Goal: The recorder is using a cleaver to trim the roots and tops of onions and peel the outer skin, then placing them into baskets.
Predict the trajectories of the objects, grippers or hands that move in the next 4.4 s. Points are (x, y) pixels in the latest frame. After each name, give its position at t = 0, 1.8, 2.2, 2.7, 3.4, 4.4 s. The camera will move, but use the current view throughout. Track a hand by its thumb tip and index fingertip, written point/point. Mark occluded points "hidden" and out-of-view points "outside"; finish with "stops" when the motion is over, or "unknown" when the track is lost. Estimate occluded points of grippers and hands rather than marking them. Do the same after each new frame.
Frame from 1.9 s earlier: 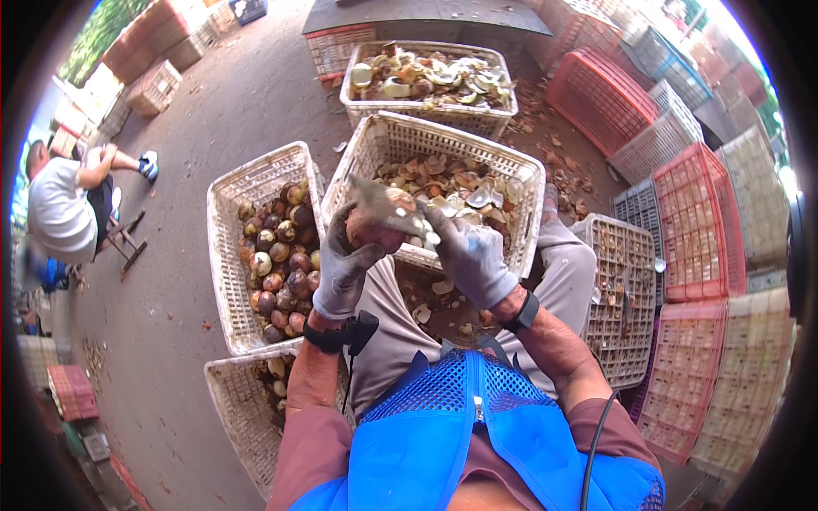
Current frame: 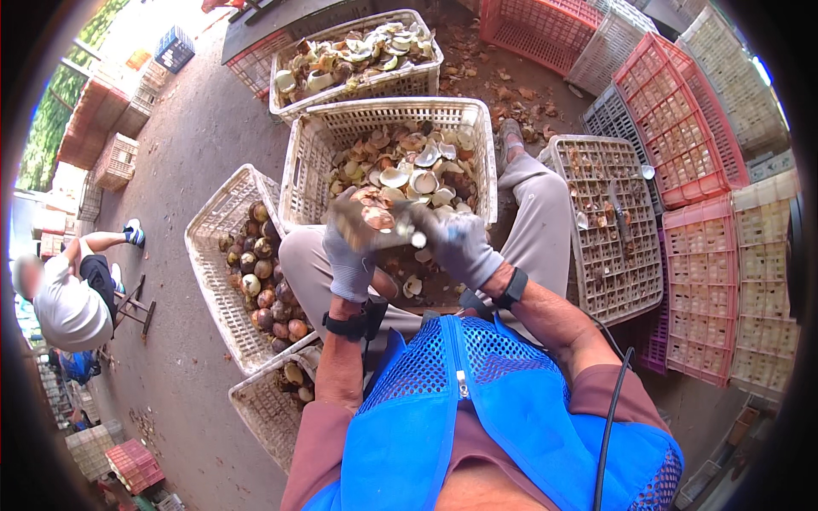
cleaver: (373, 224) (380, 213) (409, 155) (369, 199) (405, 182) (429, 177)
round onion: (362, 215) (367, 218) (364, 208) (370, 212) (381, 215) (386, 212)
left hand: (384, 236)/(363, 210) (392, 235)/(367, 201) (367, 229)/(362, 196) (380, 229)/(370, 205) (371, 222)/(373, 200) (407, 223)/(376, 197)
right hand: (424, 230)/(419, 212) (431, 226)/(425, 208) (429, 195)/(433, 180) (414, 234)/(404, 206) (428, 222)/(424, 188) (424, 224)/(427, 197)

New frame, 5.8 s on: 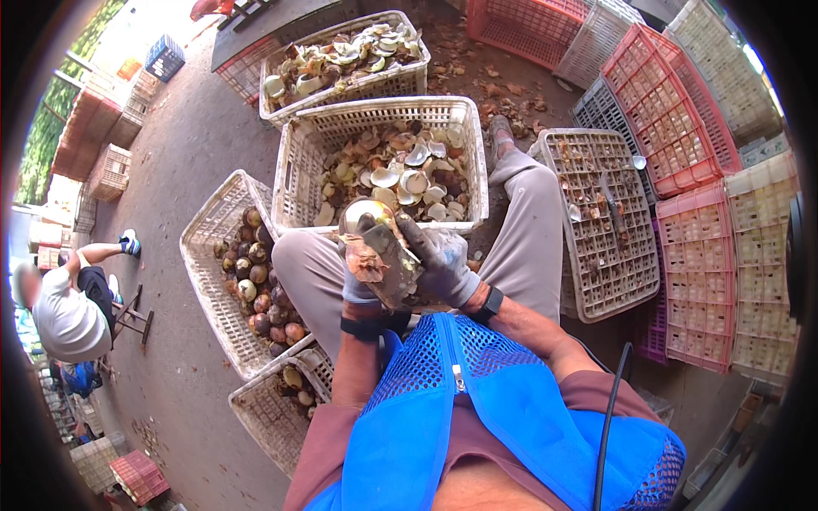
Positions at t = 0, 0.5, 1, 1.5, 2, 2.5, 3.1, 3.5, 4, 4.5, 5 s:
cleaver: (385, 264) (394, 189) (376, 241) (379, 202) (378, 208) (400, 243) (414, 130) (420, 193) (615, 81) (542, 97) (419, 137)
round onion: (366, 221) (364, 227) (371, 222) (360, 223) (365, 222) (376, 218) (385, 231) (400, 231) (638, 60) hidden hidden
left hand: (363, 229)/(372, 225) (350, 226)/(365, 209) (382, 237)/(379, 218) (364, 223)/(361, 202) (369, 222)/(362, 197) (377, 241)/(371, 215) (403, 256)/(367, 191) (406, 251)/(395, 206) (403, 244)/(396, 200) (320, 233)/(303, 207) (287, 295)/(273, 284)
right hand: (403, 255)/(403, 215) (410, 231)/(412, 190) (402, 250)/(398, 204) (401, 239)/(390, 203) (398, 240)/(392, 202) (396, 250)/(399, 207) (419, 174)/(425, 141) (418, 219)/(394, 236) (665, 90)/(627, 65) (527, 113)/(516, 118) (421, 150)/(422, 160)

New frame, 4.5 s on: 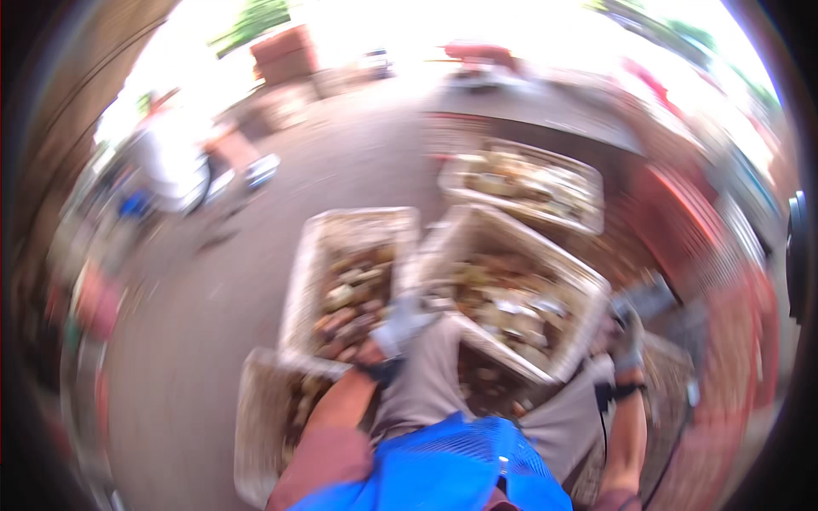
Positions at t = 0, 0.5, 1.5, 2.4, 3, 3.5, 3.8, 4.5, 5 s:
cleaver: (645, 299) (539, 284) (557, 321) (550, 332) (549, 334) (529, 284) (485, 280) (509, 293) (516, 300)
round onion: hidden hidden hidden hidden hidden (391, 262) (453, 283) (465, 311) (465, 320)
left hand: (442, 313)/(442, 286) (372, 337)/(363, 319) (360, 344)/(354, 332) (362, 297)/(353, 281) (383, 286)/(371, 272) (374, 258)/(398, 256) (437, 287)/(461, 279) (465, 327)/(470, 307) (464, 336)/(472, 318)
right hand: (629, 307)/(619, 308) (535, 294)/(531, 303) (550, 321)/(547, 331) (549, 338)/(547, 346) (551, 341)/(548, 349) (514, 309)/(513, 314) (482, 309)/(485, 287) (501, 332)/(497, 340) (504, 347)/(503, 338)

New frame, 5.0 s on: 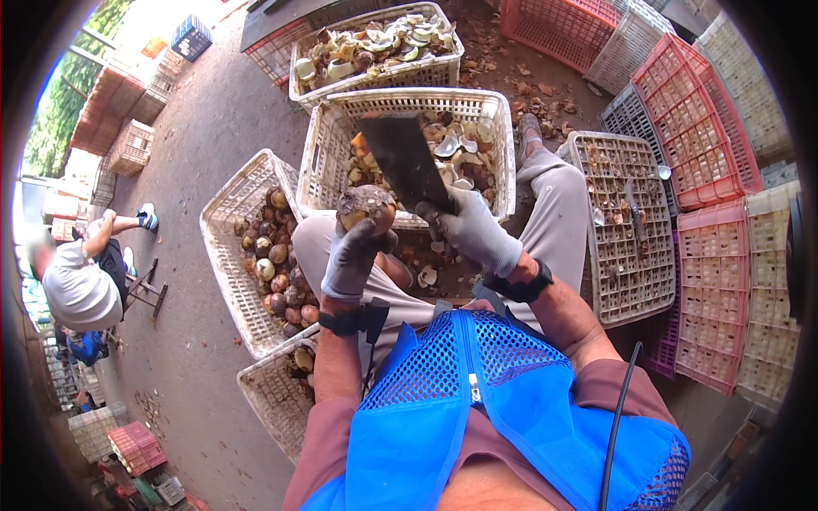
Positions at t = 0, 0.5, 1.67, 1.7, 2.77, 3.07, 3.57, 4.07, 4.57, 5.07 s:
cleaver: (404, 160) (375, 255) (444, 161) (441, 160) (393, 231) (400, 208) (426, 156) (431, 189) (416, 214) (443, 182)
round onion: (366, 211) (372, 210) (405, 206) (409, 206) (388, 208) (391, 204) (387, 201) (396, 189) (400, 194) (399, 197)
left hand: (371, 228)/(374, 203) (385, 246)/(389, 223) (418, 233)/(396, 179) (419, 237)/(400, 179) (384, 243)/(387, 221) (400, 223)/(394, 199) (367, 201)/(392, 189) (377, 203)/(399, 180) (383, 215)/(393, 197) (381, 210)/(394, 197)
right hand: (419, 217)/(415, 208) (426, 243)/(411, 213) (434, 191)/(432, 201) (435, 190)/(430, 202) (443, 231)/(437, 210) (442, 217)/(442, 206) (448, 191)/(447, 181) (430, 216)/(432, 189) (439, 232)/(438, 205) (440, 223)/(438, 210)

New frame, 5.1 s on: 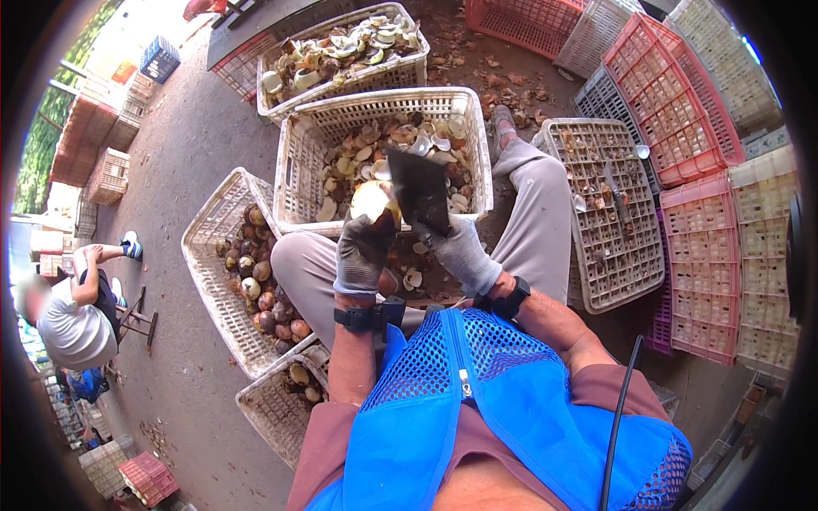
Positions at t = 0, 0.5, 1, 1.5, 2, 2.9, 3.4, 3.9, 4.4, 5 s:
cleaver: (418, 187) (392, 215) (434, 160) (416, 189) (444, 118) (419, 189) (455, 185) (697, 74) (451, 150) (427, 175)
round onion: (374, 206) (376, 204) (389, 216) (390, 218) (400, 215) (393, 217) (445, 186) (718, 75) hidden hidden
left hand: (357, 221)/(370, 206) (377, 222)/(367, 196) (378, 229)/(383, 192) (365, 214)/(384, 198) (405, 217)/(401, 188) (403, 232)/(389, 199) (405, 195)/(395, 172) (323, 210)/(321, 188) (252, 271)/(254, 259) (288, 286)/(279, 281)
right hand: (418, 229)/(415, 215) (419, 233)/(407, 196) (424, 205)/(421, 188) (438, 194)/(425, 159) (450, 135)/(449, 107) (421, 238)/(420, 242) (449, 219)/(446, 227) (679, 56)/(672, 56) (447, 169)/(443, 174) (431, 193)/(434, 199)

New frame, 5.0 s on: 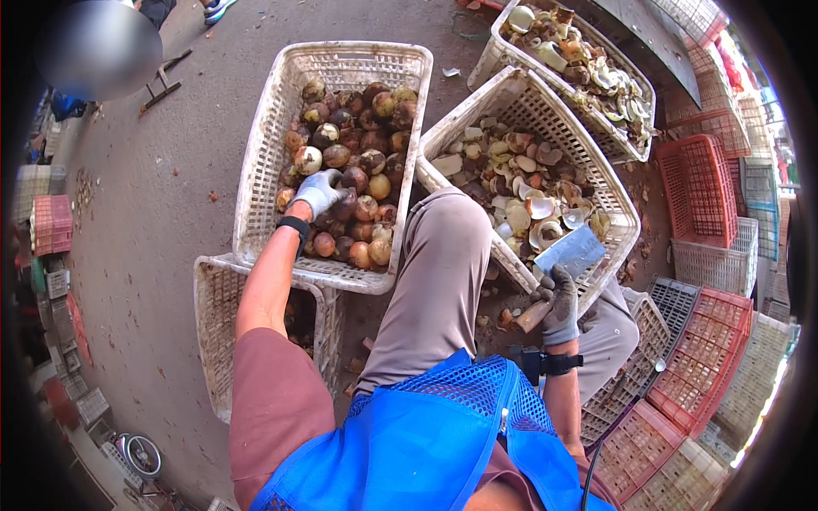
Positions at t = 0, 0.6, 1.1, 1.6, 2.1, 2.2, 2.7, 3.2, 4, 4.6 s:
cleaver: (570, 253) (567, 245) (542, 323) (575, 254) (611, 281) (619, 286) (608, 300) (580, 279) (570, 282) (567, 279)
round onion: (330, 180) (386, 165) (498, 203) (500, 207) (512, 222) (512, 217) (546, 236) stops
left hand: (346, 193)/(338, 176) (380, 192)/(397, 148) (555, 310)/(565, 237) (562, 284)/(569, 238) (575, 312)/(583, 255) (576, 309)/(583, 249) (383, 165)/(383, 139) (370, 250)/(366, 229) (364, 264)/(362, 243) (355, 265)/(356, 247)
right hand: (558, 268)/(556, 275) (541, 271)/(541, 273) (564, 343)/(587, 326) (574, 290)/(583, 275) (579, 304)/(572, 308) (586, 306)/(579, 311) (582, 312)/(580, 315) (554, 298)/(554, 300) (547, 301)/(546, 303) (544, 299)/(543, 298)

